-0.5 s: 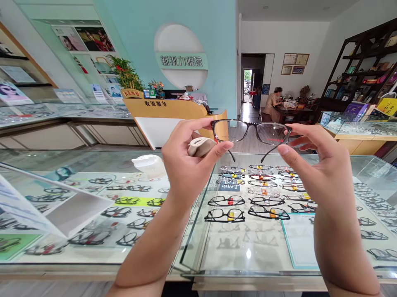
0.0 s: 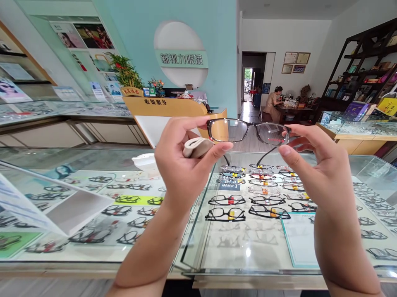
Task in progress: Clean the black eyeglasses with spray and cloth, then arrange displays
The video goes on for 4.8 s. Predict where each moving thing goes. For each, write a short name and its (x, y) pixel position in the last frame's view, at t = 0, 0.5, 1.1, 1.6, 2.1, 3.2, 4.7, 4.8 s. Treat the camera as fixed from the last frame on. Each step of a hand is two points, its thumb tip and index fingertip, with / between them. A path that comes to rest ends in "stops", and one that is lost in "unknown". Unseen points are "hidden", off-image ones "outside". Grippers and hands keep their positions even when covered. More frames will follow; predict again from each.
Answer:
black-framed eyeglasses with red tag: (249, 130) (249, 132) (251, 128) (253, 129) (251, 130) (255, 128) (243, 128) (241, 128)
left hand: (232, 141)/(213, 123) (233, 144)/(213, 125) (228, 139)/(216, 121) (229, 139)/(217, 123) (236, 149)/(212, 131) (233, 141)/(215, 124) (233, 143)/(203, 113) (235, 144)/(200, 116)
right hand: (278, 147)/(278, 128) (277, 145)/(273, 127) (277, 142)/(284, 116) (281, 144)/(287, 113) (283, 141)/(282, 119) (281, 142)/(290, 119) (268, 147)/(279, 112) (270, 145)/(276, 111)

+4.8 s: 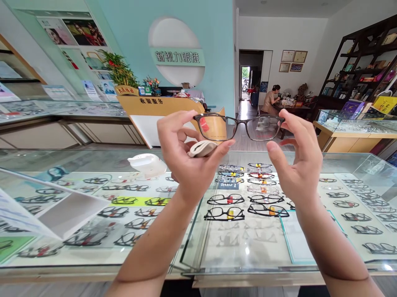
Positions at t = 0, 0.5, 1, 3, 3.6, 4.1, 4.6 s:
black-framed eyeglasses with red tag: (239, 127) (240, 128) (247, 131) (251, 138) (259, 164) (239, 164) (226, 172)
beige cleaning cloth: (202, 148) (203, 147) (207, 148) (214, 169) (216, 182) (217, 192) (198, 177)
left hand: (234, 143)/(198, 115) (232, 140)/(198, 109) (241, 147)/(208, 114) (231, 137)/(224, 129) unknown
right hand: (269, 144)/(275, 110) (289, 134)/(275, 112) (294, 129)/(281, 125) (265, 155)/(262, 126) (251, 164)/(242, 152) (249, 164)/(242, 163) (232, 171)/(233, 173)

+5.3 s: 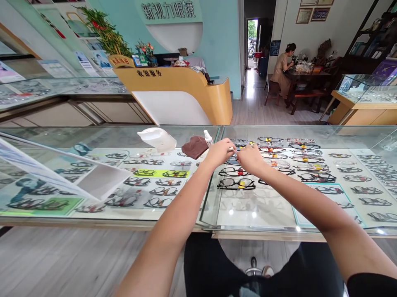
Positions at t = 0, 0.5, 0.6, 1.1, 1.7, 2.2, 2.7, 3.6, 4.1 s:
thin-rimmed eyeglasses with yellow tag: hidden (240, 149) (244, 148) (250, 143) (256, 144) (255, 145) (259, 147) (255, 141) (262, 140)
beige cleaning cloth: hidden hidden hidden (238, 164) (244, 160) (242, 156) (245, 157) (244, 158) (239, 170)
left hand: (233, 151)/(235, 152) (237, 152)/(239, 155) (237, 151)/(238, 154) (247, 143)/(243, 145) (255, 152)/(252, 151) (255, 150)/(251, 152) (258, 154)/(255, 155) (255, 150)/(252, 150) (249, 147)/(247, 150)
right hand: (240, 158)/(239, 160) (245, 145)/(245, 151) (251, 148)/(251, 155) (253, 152)/(253, 155) (256, 150)/(261, 158) (275, 138)/(282, 131) (267, 147)/(271, 130) (250, 159)/(250, 149) (255, 151)/(251, 143)

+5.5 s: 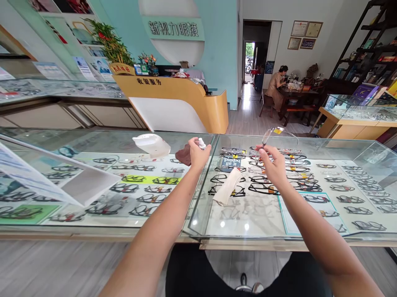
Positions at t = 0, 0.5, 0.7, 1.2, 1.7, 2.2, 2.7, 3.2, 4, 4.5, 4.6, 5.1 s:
thin-rimmed eyeglasses with yellow tag: (264, 146) (261, 146) (254, 150) (242, 156) (249, 152) (253, 149) stops
small white spray bottle: (202, 144) (211, 145) (219, 149) (232, 157) (233, 156) (239, 163) (220, 146) (203, 146) (206, 149) stops
left hand: (209, 146)/(199, 140) (216, 141)/(214, 144) (214, 131)/(220, 152) (237, 151)/(235, 160) (236, 148)/(235, 160) (246, 161)/(238, 167) (227, 148)/(223, 150) (209, 150)/(206, 145) (238, 169)/(233, 170) (235, 180)/(233, 177) (235, 179)/(231, 177) (231, 173)/(223, 175)
right hand: (259, 149)/(254, 148) (258, 150)/(251, 150) (252, 154)/(245, 156) (242, 163)/(235, 168) (248, 156)/(239, 159) (252, 153)/(242, 155) (254, 152)/(245, 153) (256, 150)/(247, 151) stops

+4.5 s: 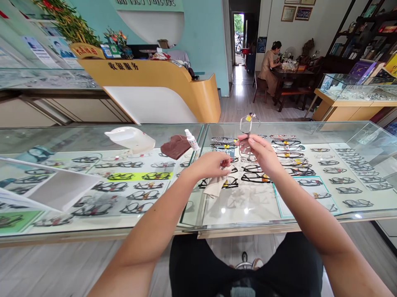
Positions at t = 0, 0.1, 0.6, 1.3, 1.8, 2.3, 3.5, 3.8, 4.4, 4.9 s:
thin-rimmed eyeglasses with yellow tag: (246, 134) (246, 135) (245, 136) (249, 134) (244, 136) (243, 136) (240, 139) (240, 140) (238, 142) (245, 142)
beige cleaning cloth: (215, 184) (215, 184) (218, 179) (233, 158) (232, 161) (231, 162) (233, 163) (231, 163) (226, 169) (234, 163)
left hand: (228, 171)/(226, 168) (228, 170)/(224, 168) (223, 164)/(215, 167) (231, 143)/(232, 146) (235, 144)/(234, 146) (237, 145)/(238, 146) (246, 161)/(243, 155) (247, 158)/(242, 156) (239, 149)/(234, 158) (249, 164)/(245, 159)
right hand: (247, 137)/(238, 139) (247, 137)/(238, 140) (246, 138)/(237, 140) (249, 136)/(241, 138) (243, 141)/(233, 142) (241, 143)/(231, 143) (240, 145)/(230, 146) (239, 146)/(228, 146) (236, 151)/(223, 153) (244, 141)/(231, 146)

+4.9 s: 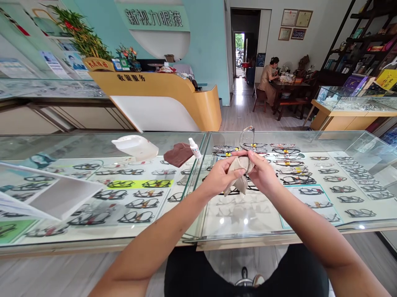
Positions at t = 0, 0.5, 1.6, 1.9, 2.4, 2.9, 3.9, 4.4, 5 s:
thin-rimmed eyeglasses with yellow tag: (247, 150) (242, 153) (234, 156) (234, 158) (236, 159) (236, 155) (236, 155) (232, 159) (253, 145)
beige cleaning cloth: (238, 172) (230, 176) (227, 169) (226, 170) (226, 167) (226, 165) (227, 161) (224, 167) (176, 150)
left hand: (251, 172)/(247, 167) (243, 160)/(241, 163) (224, 143)/(237, 153) (229, 145)/(233, 156) (229, 145)/(234, 155) (239, 157)/(235, 154) (236, 156)/(235, 156) (233, 153)/(231, 164) (173, 121)/(173, 133)
right hand: (247, 150)/(233, 154) (241, 158)/(228, 167) (235, 163)/(229, 173) (233, 164)/(229, 175) (233, 163)/(230, 176) (238, 161)/(232, 173) (240, 158)/(236, 175) (235, 166)/(231, 180) (259, 143)/(249, 153)

